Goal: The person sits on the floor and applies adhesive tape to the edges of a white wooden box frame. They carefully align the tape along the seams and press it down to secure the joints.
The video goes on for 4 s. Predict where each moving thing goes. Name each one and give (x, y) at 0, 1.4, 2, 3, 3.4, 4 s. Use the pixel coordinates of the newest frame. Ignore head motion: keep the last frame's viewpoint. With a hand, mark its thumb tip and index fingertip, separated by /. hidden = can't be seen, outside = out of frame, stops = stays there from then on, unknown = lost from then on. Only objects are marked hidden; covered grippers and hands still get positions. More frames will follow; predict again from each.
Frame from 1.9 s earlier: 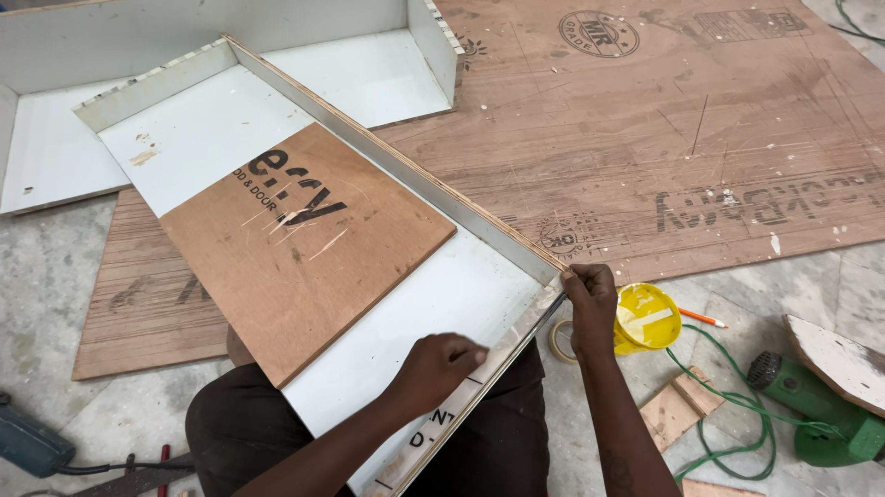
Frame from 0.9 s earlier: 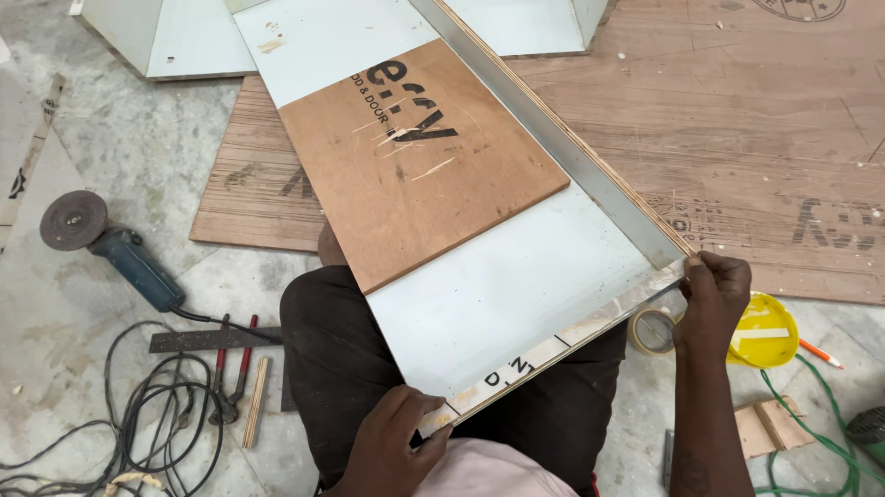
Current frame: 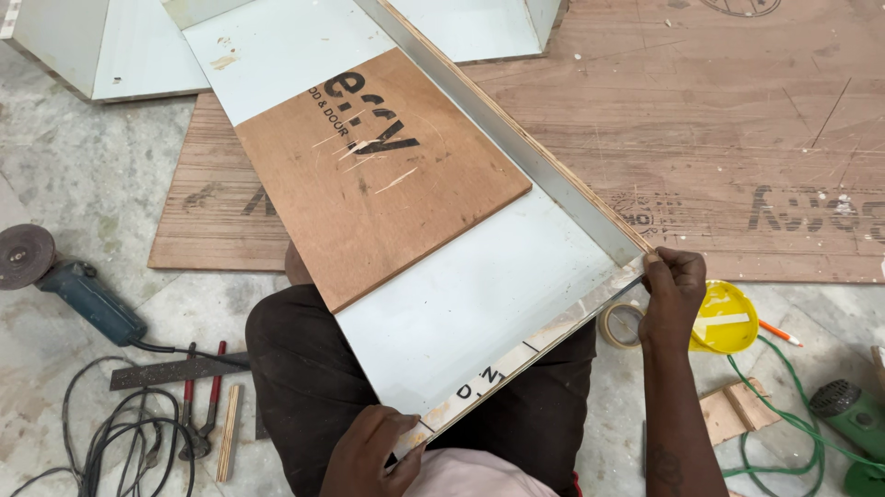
white wooden box frame with plywood panel: (396, 191) (409, 182) (426, 166) (415, 176) stops
left hand: (420, 454)/(412, 421) (485, 384)/(474, 371) (636, 270)/(632, 248) (601, 241)/(623, 255) (586, 219)/(612, 229) (538, 263)/(519, 283)
right hand: (652, 259)/(663, 255) (665, 262)/(663, 256) (673, 296)/(684, 269) (657, 321)/(665, 297) (639, 343)/(651, 321) (627, 355)/(632, 345)

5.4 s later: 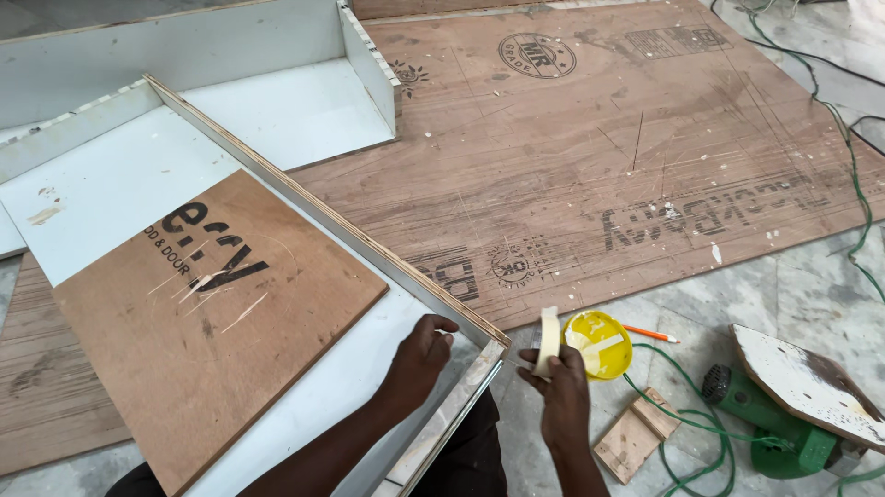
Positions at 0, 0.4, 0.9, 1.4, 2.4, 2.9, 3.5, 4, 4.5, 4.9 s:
roll of masking tape: (548, 342) (567, 366) (551, 388) (546, 380) (411, 174) (440, 249) (465, 278) (554, 381) (551, 381) (543, 369)
left hand: (450, 339)/(453, 334) (436, 318)/(428, 317) (438, 315)/(430, 309) (421, 293)/(423, 279) (397, 268)/(407, 271) (373, 215)/(405, 219) (438, 247)/(432, 246) (481, 314)/(471, 319) (481, 327)/(473, 333) (485, 335)/(484, 339)
right hand: (556, 360)/(544, 347) (586, 398)/(575, 382) (572, 416)/(567, 409) (568, 412)/(562, 407) (414, 193)/(404, 174) (461, 284)/(453, 249) (484, 306)/(476, 270) (530, 352)/(527, 341) (524, 346)/(516, 352) (508, 332)/(505, 349)

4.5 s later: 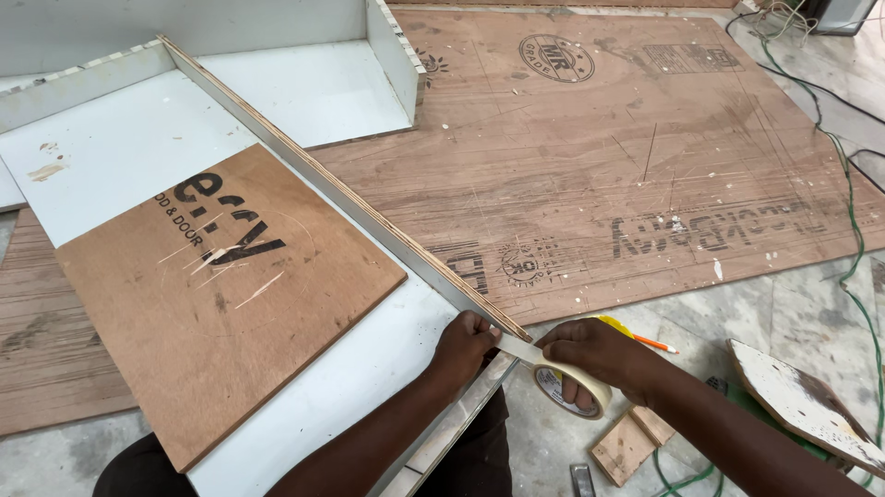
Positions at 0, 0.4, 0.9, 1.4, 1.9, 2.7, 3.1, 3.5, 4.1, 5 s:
roll of masking tape: (571, 388) (565, 376) (570, 380) (574, 392) (566, 392) (559, 402) (552, 389) (559, 398) (545, 404) (530, 397)
left hand: (498, 329)/(490, 334) (501, 337)/(499, 341) (501, 342)/(499, 339) (510, 378)/(500, 348) (507, 337)/(500, 347) (500, 358)/(500, 349) (499, 357)/(500, 344) (497, 357)/(500, 346) (498, 357)/(500, 343) (503, 339)/(487, 364)
right hand: (549, 352)/(537, 357) (537, 337)/(529, 354) (540, 340)/(531, 359) (548, 349)/(535, 362) (537, 350)/(534, 365) (527, 351)/(527, 366) (519, 337)/(518, 356) (526, 348)/(530, 368) (523, 360)/(523, 373) (518, 358)/(515, 372)

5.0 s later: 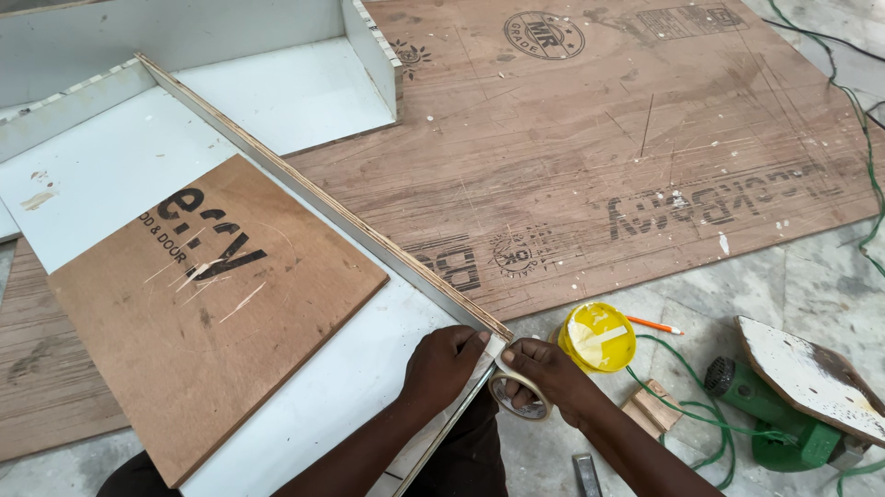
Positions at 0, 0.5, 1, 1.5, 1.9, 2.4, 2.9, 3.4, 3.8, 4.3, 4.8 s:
white wooden box frame with plywood panel: (238, 306) (238, 305) (238, 307) (238, 310) (238, 316) (231, 316) (227, 320) (233, 314) (223, 319) (229, 317) (221, 322)
roll of masking tape: (520, 392) (519, 393) (519, 394) (519, 400) (513, 402) (513, 443) (511, 360) (512, 361) (539, 374) (540, 393) (540, 397)
left hand: (486, 336)/(472, 362) (494, 342)/(474, 367) (506, 354)/(482, 345) (503, 352)/(484, 347) (501, 352)/(485, 346) (487, 354)/(481, 345) (498, 336)/(472, 362) (470, 344)/(473, 357) (469, 342)/(478, 345) (443, 381)/(459, 384) (396, 452)/(414, 438)
right hand: (505, 354)/(504, 368) (504, 353)/(502, 366) (510, 352)/(506, 359) (508, 352)/(508, 359) (515, 357)/(503, 361) (537, 407)/(530, 411) (502, 347)/(522, 345) (506, 350)/(524, 342) (550, 365)/(557, 349) (549, 382)/(556, 366) (545, 387)/(555, 370)

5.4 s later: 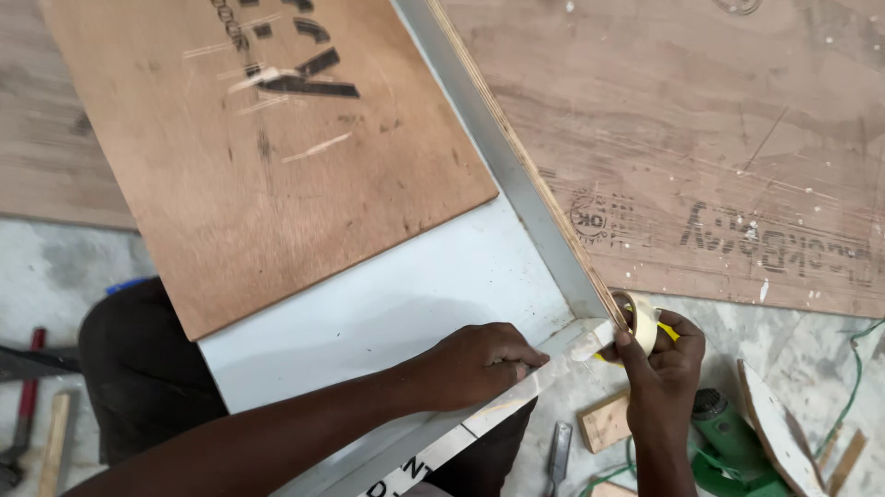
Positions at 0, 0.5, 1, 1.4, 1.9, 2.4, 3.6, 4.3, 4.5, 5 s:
white wooden box frame with plywood panel: (329, 163) (302, 196) (291, 213) (305, 228) (287, 247) (314, 202) stops
roll of masking tape: (632, 323) (624, 331) (608, 328) (610, 337) (627, 384) (601, 417) (601, 404) (598, 399) (597, 401) (592, 406)
left hand: (518, 377)/(541, 367) (451, 430)/(479, 419) (526, 380)/(539, 343) (433, 415)/(405, 405) (487, 370)/(494, 351) (600, 359)/(567, 353) (559, 314)/(541, 322) (553, 308)/(540, 317) stops
right hand: (625, 337)/(659, 319) (616, 352)/(647, 327) (605, 343)/(629, 319) (615, 346)/(634, 325) (643, 380)/(646, 361) (627, 403)/(606, 372) (598, 366)/(576, 364) (592, 359)/(576, 371) (589, 359)/(577, 374) (584, 360)/(576, 375)

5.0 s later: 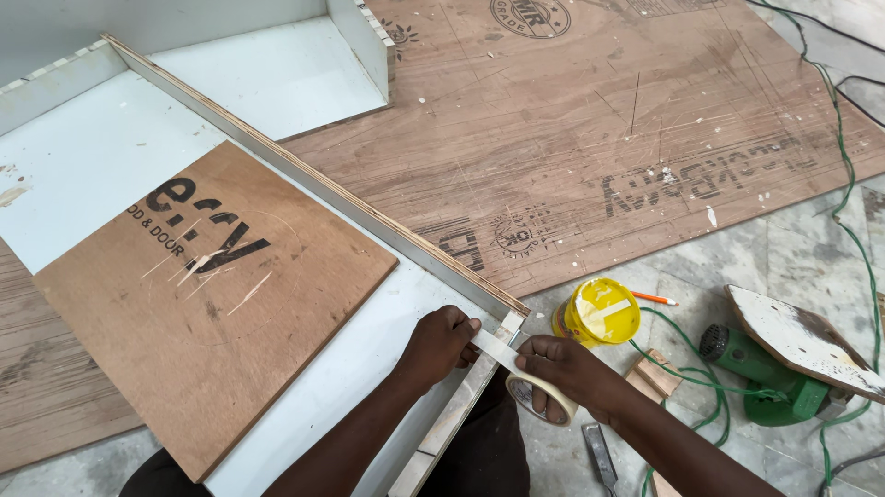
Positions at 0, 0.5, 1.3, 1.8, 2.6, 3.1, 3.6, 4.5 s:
white wooden box frame with plywood panel: (243, 301) (243, 301) (243, 304) (245, 306) (241, 302) (234, 307) (238, 307) (225, 313)
roll of masking tape: (541, 398) (531, 396) (528, 400) (525, 401) (516, 453) (541, 356) (526, 367) (500, 437)
left hand: (478, 321)/(474, 335) (485, 336)/(477, 337) (502, 369)/(480, 356) (503, 361)/(486, 341) (490, 368)/(485, 343) (483, 329)/(472, 347) (453, 367)/(443, 384) (470, 383)/(452, 389)
right hand: (517, 358)/(518, 374) (510, 362)/(507, 373) (507, 362)/(512, 377) (504, 365)/(502, 374) (533, 408)/(521, 414) (513, 357)/(550, 336) (521, 361)/(531, 347) (506, 433)/(504, 386)

